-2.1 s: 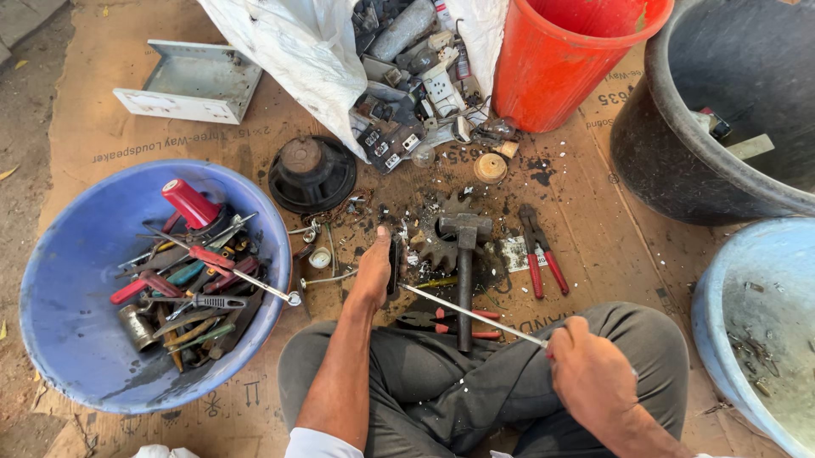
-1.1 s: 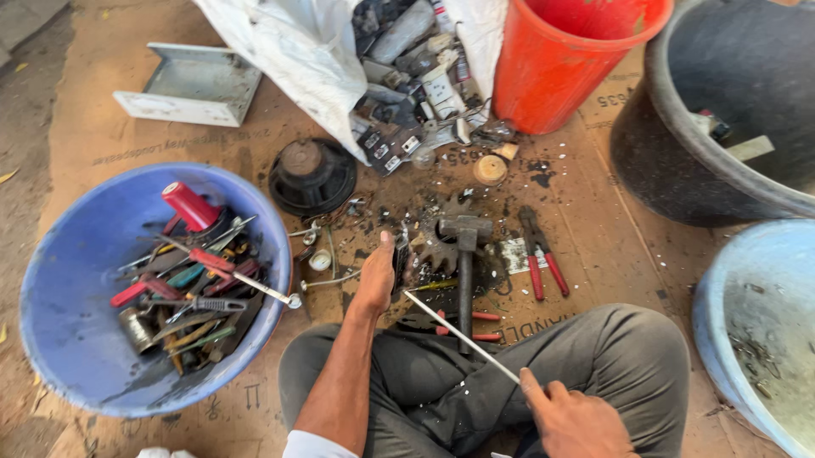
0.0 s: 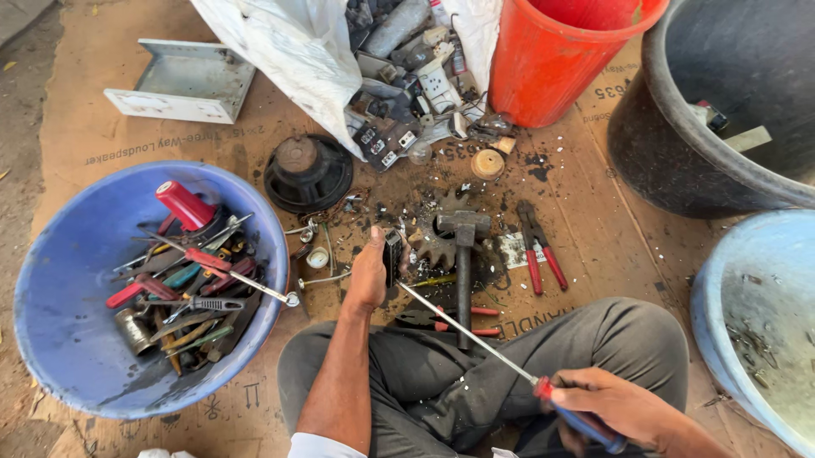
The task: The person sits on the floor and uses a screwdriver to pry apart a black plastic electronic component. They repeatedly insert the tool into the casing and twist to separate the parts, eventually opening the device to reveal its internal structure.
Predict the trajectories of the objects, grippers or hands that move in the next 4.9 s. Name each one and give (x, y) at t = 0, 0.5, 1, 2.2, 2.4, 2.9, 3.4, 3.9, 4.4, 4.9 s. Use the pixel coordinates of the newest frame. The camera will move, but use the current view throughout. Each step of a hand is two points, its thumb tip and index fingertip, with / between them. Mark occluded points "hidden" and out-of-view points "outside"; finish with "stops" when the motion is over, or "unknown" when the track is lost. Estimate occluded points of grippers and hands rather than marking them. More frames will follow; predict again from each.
long screwdriver with red and blue handle: (502, 359) (500, 346) (499, 340) (485, 385) (484, 387) (488, 385) (462, 380) stops
black plastic terminal block: (391, 260) (391, 256) (388, 254) (414, 265) (415, 266) (422, 268) (404, 257) stops
left hand: (372, 228)/(405, 245) (373, 228)/(405, 246) (368, 226)/(399, 240) (399, 237)/(428, 262) (399, 239)/(430, 262) (409, 242)/(438, 262) (385, 237)/(420, 256) (387, 232)/(419, 251) stops
right hand: (562, 396)/(555, 393) (553, 397)/(555, 371) (550, 396)/(562, 360) (482, 382)/(474, 389) (477, 389)/(482, 390) (485, 394)/(483, 399) (449, 387)/(459, 385) (454, 385)/(463, 378) (449, 389)/(462, 383) (456, 395)/(459, 371)

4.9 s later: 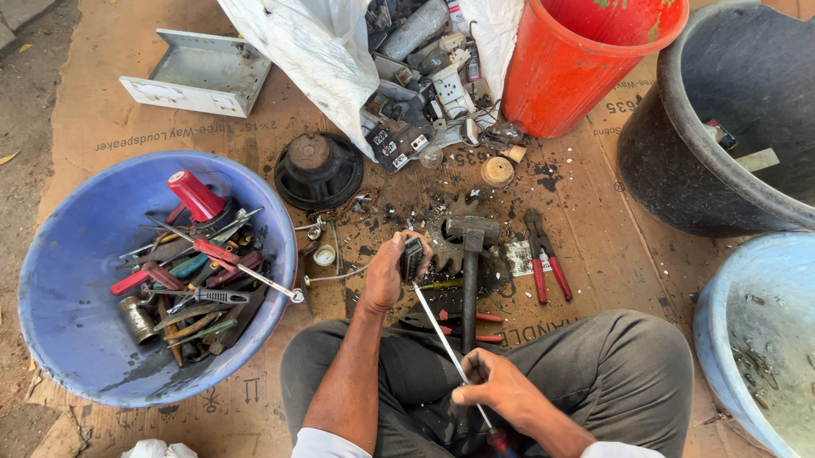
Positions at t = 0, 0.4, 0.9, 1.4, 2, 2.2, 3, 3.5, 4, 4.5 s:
long screwdriver with red and blue handle: (467, 384) (468, 384) (469, 384) (483, 376) (469, 373) (471, 373) (477, 375) (467, 378) stops
black plastic terminal block: (411, 260) (412, 259) (411, 257) (408, 254) (391, 244) (394, 246) (405, 250) (411, 255) (414, 261) (415, 260)
left hand: (394, 231)/(426, 251) (394, 231)/(426, 253) (391, 231)/(424, 251) (391, 230)/(422, 243) (366, 215)/(403, 220) (368, 215)/(404, 222) (388, 224)/(423, 236) (397, 229)/(429, 242) (397, 240)/(432, 246) (399, 239)/(432, 244)
right hand: (459, 398)/(462, 374) (454, 391)/(465, 382) (451, 395)/(462, 380) (453, 376)/(474, 376) (470, 380)/(458, 372) (473, 376)/(459, 375) (476, 362)/(457, 368) (458, 375)/(465, 380) (471, 391)/(477, 388) (469, 387)/(470, 389)

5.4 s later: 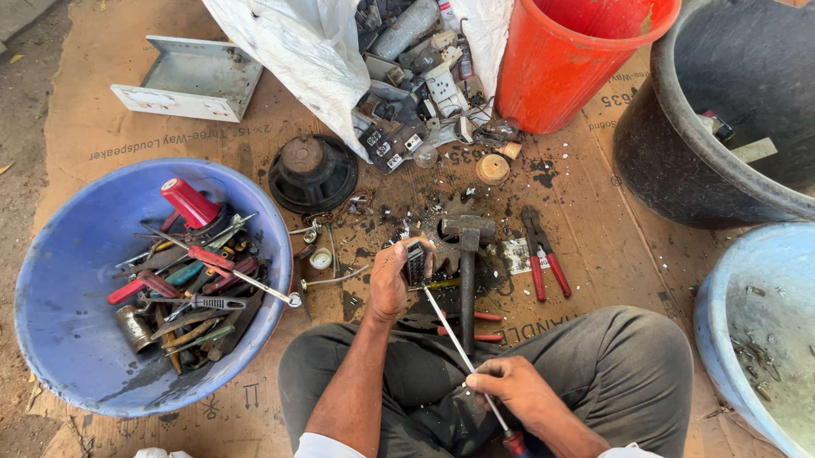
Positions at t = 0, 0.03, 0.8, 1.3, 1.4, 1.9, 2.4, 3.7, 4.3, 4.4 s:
black plastic terminal block: (415, 265) (414, 265) (413, 264) (414, 266) (414, 266) (414, 264) (408, 259) (430, 271) (420, 264) (418, 264)
left hand: (399, 242)/(433, 249) (399, 242)/(433, 249) (398, 241)/(431, 248) (399, 242)/(432, 248) (400, 243)/(431, 248) (398, 242)/(431, 248) (391, 237)/(423, 240) (423, 254)/(448, 262) (406, 247)/(437, 254) (405, 246)/(436, 252)

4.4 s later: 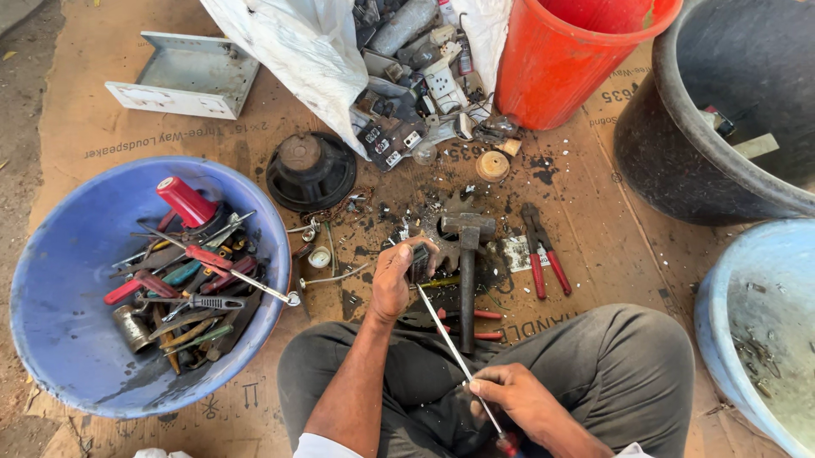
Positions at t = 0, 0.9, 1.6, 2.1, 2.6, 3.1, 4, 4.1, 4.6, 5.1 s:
left hand: (405, 245)/(436, 251) (408, 245)/(437, 253) (411, 248)/(439, 254) (411, 247)/(439, 254) (410, 246)/(439, 253) (410, 246)/(438, 252) (406, 246)/(437, 252) (403, 244)/(433, 250) (439, 268)/(442, 250) (396, 235)/(432, 237)
right hand: (474, 386)/(470, 396) (474, 378)/(470, 382) (464, 388)/(477, 382) (468, 386)/(475, 378) (471, 383)/(478, 373) (474, 377)/(473, 378) (468, 371)/(467, 370) (468, 372)/(469, 377) (458, 371)/(461, 343) (472, 296)/(456, 295)

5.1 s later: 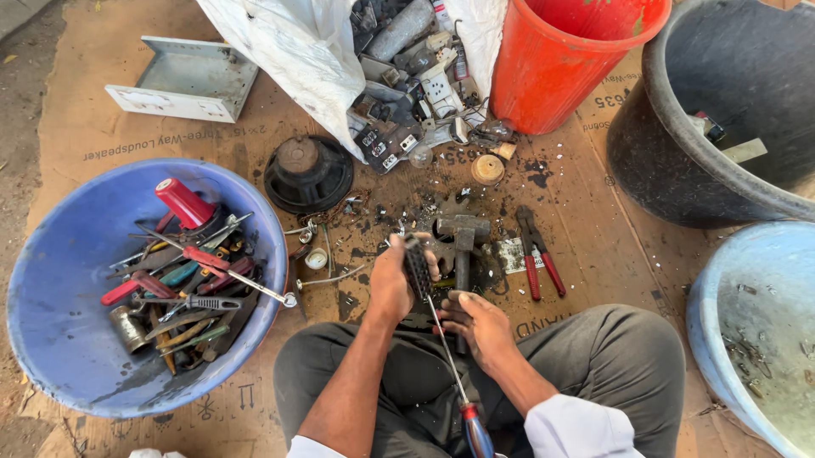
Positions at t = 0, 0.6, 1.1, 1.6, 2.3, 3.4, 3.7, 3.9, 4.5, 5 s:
black plastic terminal block: (418, 268) (424, 291) (443, 292) (454, 280) (442, 284) (459, 273) (457, 273) (456, 281) (458, 265) (453, 274)
left hand: (392, 235)/(427, 237) (390, 265)/(421, 265) (407, 270)/(433, 268) (423, 263)/(446, 255) (421, 259)/(442, 261) (417, 257)/(450, 253) (422, 259)/(448, 259) (427, 262)/(449, 259) (428, 257)/(446, 265) (433, 258)/(447, 259)
right hand: (467, 296)/(451, 294) (441, 326)/(452, 303) (451, 321)/(459, 303) (474, 304)/(463, 301) (456, 308)/(461, 289) (482, 289)/(466, 293) (483, 292)/(466, 278) (463, 303)/(469, 277) (484, 289)/(473, 285) (480, 287)/(465, 292)

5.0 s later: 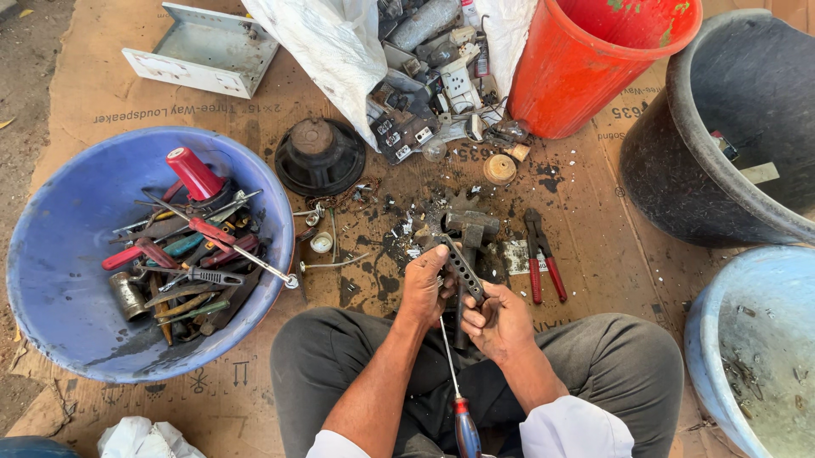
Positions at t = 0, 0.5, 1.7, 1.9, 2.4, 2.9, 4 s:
black plastic terminal block: (461, 267) (455, 273) (443, 245) (444, 253) (437, 267) (473, 279) (505, 260)
handful of small metal terminal inserts: hidden hidden hidden (406, 260) (416, 268) (429, 277) (439, 254)
left hand: (442, 248)/(456, 252) (457, 252)/(465, 280) (378, 240)/(396, 246) (383, 239)/(401, 245) (409, 226)/(437, 238) (424, 242)/(442, 246) (438, 254)/(444, 253)
right hand: (487, 282)/(471, 286) (461, 281)/(467, 255) (446, 268)/(460, 243) (442, 276)/(452, 248) (444, 288)/(450, 258) (491, 287)/(468, 286) (524, 272)/(504, 266)

